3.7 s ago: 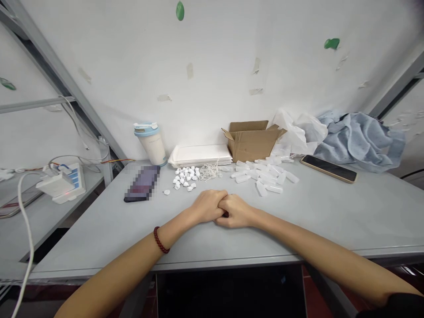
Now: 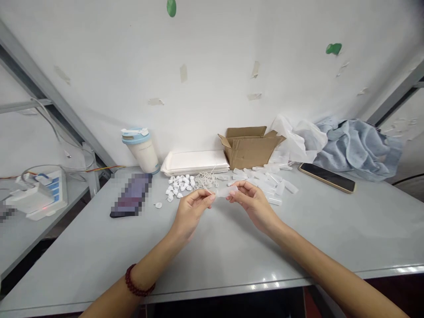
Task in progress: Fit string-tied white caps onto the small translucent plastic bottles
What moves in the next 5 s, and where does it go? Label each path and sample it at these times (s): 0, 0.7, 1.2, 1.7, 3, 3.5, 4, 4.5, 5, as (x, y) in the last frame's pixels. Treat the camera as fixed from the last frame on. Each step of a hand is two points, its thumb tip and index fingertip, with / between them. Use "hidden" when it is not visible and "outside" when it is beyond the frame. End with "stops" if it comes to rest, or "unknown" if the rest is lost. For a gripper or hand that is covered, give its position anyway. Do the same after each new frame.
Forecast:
small translucent plastic bottle: (225, 192) (221, 201) (220, 207) (219, 207) (218, 214) (219, 214) (217, 217) (194, 221) (170, 217)
white string with small cap: (214, 194) (213, 196) (214, 198) (214, 200) (211, 199) (211, 200) (212, 203) hidden hidden
left hand: (216, 196)/(214, 198) (216, 196)/(215, 197) (222, 204)/(224, 206) (219, 210)/(222, 210) (180, 198)/(177, 187) (178, 195)/(177, 192) (218, 230)/(216, 213) (194, 228)/(196, 211) (168, 225)/(174, 208)
right hand: (231, 192)/(233, 189) (222, 209)/(228, 208) (220, 214)/(213, 199) (218, 213)/(213, 203) (215, 215)/(212, 209) (215, 216)/(212, 209) (214, 217)/(211, 209) (210, 226)/(207, 218) (212, 217)/(211, 218)

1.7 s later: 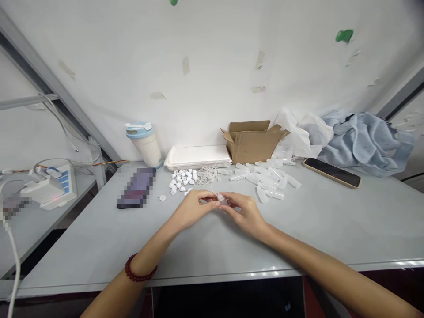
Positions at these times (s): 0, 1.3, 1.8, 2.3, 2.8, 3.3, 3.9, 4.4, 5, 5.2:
small translucent plastic bottle: (221, 199) (220, 206) (221, 206) (218, 209) (196, 212) (173, 208) stops
left hand: (220, 202)/(223, 202) (182, 191)/(179, 180) (180, 188)/(179, 185) (219, 221)/(218, 205) (196, 219)/(199, 203) (171, 216)/(177, 200) (170, 218)/(177, 201) (167, 218)/(174, 201) (195, 180)/(198, 176) (204, 177)/(207, 176)
right hand: (220, 206)/(215, 195) (217, 207)/(214, 202) (217, 208)/(213, 202) (216, 209)/(213, 202) (212, 217)/(209, 210) (214, 209)/(212, 210) (213, 209)/(213, 211) (214, 209)/(214, 211) (233, 189)/(231, 191) (253, 179)/(253, 183)

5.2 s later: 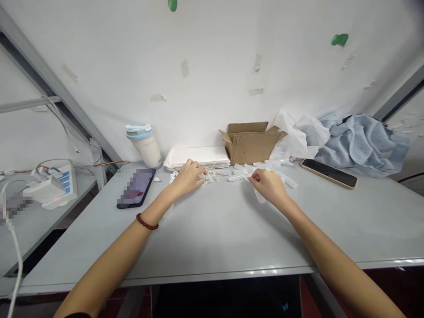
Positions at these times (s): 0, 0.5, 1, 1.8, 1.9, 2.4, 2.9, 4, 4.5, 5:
small translucent plastic bottle: (259, 194) (255, 188) (253, 189) (229, 190) (225, 192) (224, 194) (224, 194) (224, 200) (225, 196) (187, 203)
white string with small cap: hidden hidden (206, 165) (214, 188) (216, 193) (216, 196) (218, 196) (219, 187) (224, 183) hidden
left hand: (203, 177)/(206, 176) (207, 176)/(210, 175) (206, 167)/(206, 168) (216, 187)/(213, 184) (220, 191)/(217, 190) (224, 192)/(221, 192) (222, 192)/(224, 193) (220, 193)/(219, 190) (226, 207)/(230, 187) (188, 211)/(191, 194)
right hand: (251, 179)/(251, 184) (257, 189)/(259, 188) (256, 196)/(256, 192) (228, 194)/(229, 191) (226, 196)/(226, 193) (224, 197)/(223, 193) (225, 198)/(223, 188) (223, 195)/(221, 194) (227, 191)/(220, 188) (222, 199)/(219, 199)

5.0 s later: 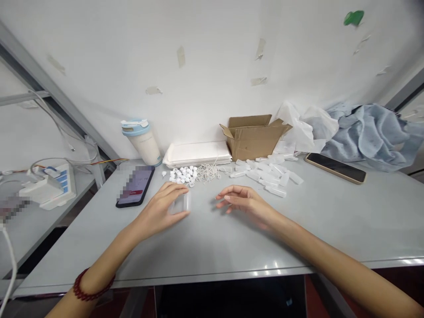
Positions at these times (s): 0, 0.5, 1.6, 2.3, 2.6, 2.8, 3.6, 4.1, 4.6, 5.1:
small translucent plastic bottle: (187, 201) (174, 208) stops
small translucent plastic bottle: hidden hidden hidden hidden hidden hidden (236, 180) (233, 184) (228, 187) (225, 194)
white string with small cap: hidden hidden hidden hidden hidden hidden hidden (195, 170) (206, 177) (219, 188)
left hand: (188, 209)/(192, 192) (173, 215)/(176, 201) (193, 196)/(194, 190) (204, 172)/(206, 174) (196, 172)/(200, 174) (191, 174)/(196, 176) (196, 178)/(199, 180) (194, 169)/(194, 170) (207, 178)/(206, 178) (216, 189)/(223, 190)
right hand: (224, 197)/(221, 196) (224, 197)/(225, 201) (225, 193)/(228, 197) (236, 181)/(235, 183) (243, 180)/(233, 176) (243, 180)/(232, 175) (245, 180)/(234, 178) (237, 186)/(229, 183) (228, 190)/(225, 183) (225, 197)/(221, 187)

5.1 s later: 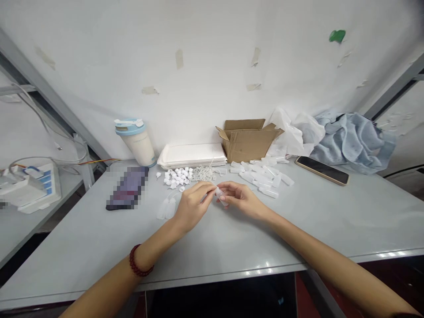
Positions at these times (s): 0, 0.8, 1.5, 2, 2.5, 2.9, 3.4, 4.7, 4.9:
small translucent plastic bottle: (221, 195) (221, 196) (222, 199) (222, 200) (212, 201) (184, 207) (178, 208) hidden hidden
left hand: (212, 190)/(219, 191) (217, 191)/(217, 192) (218, 190)/(220, 191) (219, 202)/(227, 190) (213, 208)/(217, 194) (183, 215)/(189, 202) (173, 216)/(183, 205) (203, 189)/(205, 179) (203, 187)/(202, 176)
right hand: (220, 198)/(216, 188) (220, 199)/(219, 191) (224, 197)/(215, 185) (219, 201)/(217, 194) (217, 198)/(215, 199) (218, 195)/(218, 200) (218, 196)/(219, 202) (224, 185)/(219, 175) (224, 186)/(221, 174)

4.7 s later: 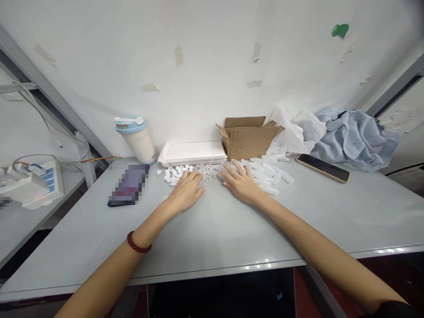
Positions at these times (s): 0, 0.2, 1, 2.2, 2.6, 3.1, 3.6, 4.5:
small translucent plastic bottle: hidden hidden (232, 171) (219, 186) (218, 186) (219, 189) (218, 191) (220, 188)
white string with small cap: hidden hidden (199, 178) (209, 182) (208, 181) (213, 186) (213, 186) hidden
left hand: (203, 186)/(205, 177) (202, 184)/(203, 173) (201, 178)/(200, 178) (211, 183)/(208, 182) (209, 180)/(208, 182) (214, 186)/(208, 186) (217, 190)/(210, 188) (221, 199)/(223, 181)
right hand: (224, 182)/(219, 172) (224, 183)/(221, 171) (229, 172)/(226, 170) (219, 191)/(221, 187) (220, 192)/(221, 186) (219, 194)/(218, 190) (217, 196)/(211, 186) (220, 185)/(216, 183)

